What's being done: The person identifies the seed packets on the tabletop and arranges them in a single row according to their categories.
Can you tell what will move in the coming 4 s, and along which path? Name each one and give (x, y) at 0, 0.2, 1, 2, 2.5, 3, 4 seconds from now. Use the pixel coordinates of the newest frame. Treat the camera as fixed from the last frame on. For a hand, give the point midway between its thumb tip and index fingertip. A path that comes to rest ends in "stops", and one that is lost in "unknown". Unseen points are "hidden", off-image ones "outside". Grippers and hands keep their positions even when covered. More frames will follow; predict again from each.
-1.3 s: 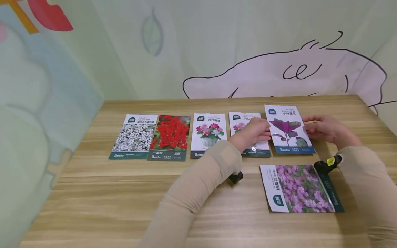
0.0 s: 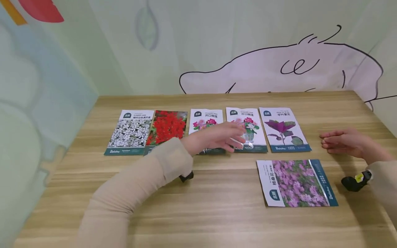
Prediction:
pink-purple cosmos flower seed packet: (296, 183) (296, 183) (296, 182) (297, 175) (286, 148) (281, 113) hidden
left hand: (237, 133) (230, 143) (257, 171) (256, 152) (249, 129) (255, 124) unknown
right hand: (312, 137) (321, 145) (316, 160) (304, 164) (289, 148) (281, 120) unknown

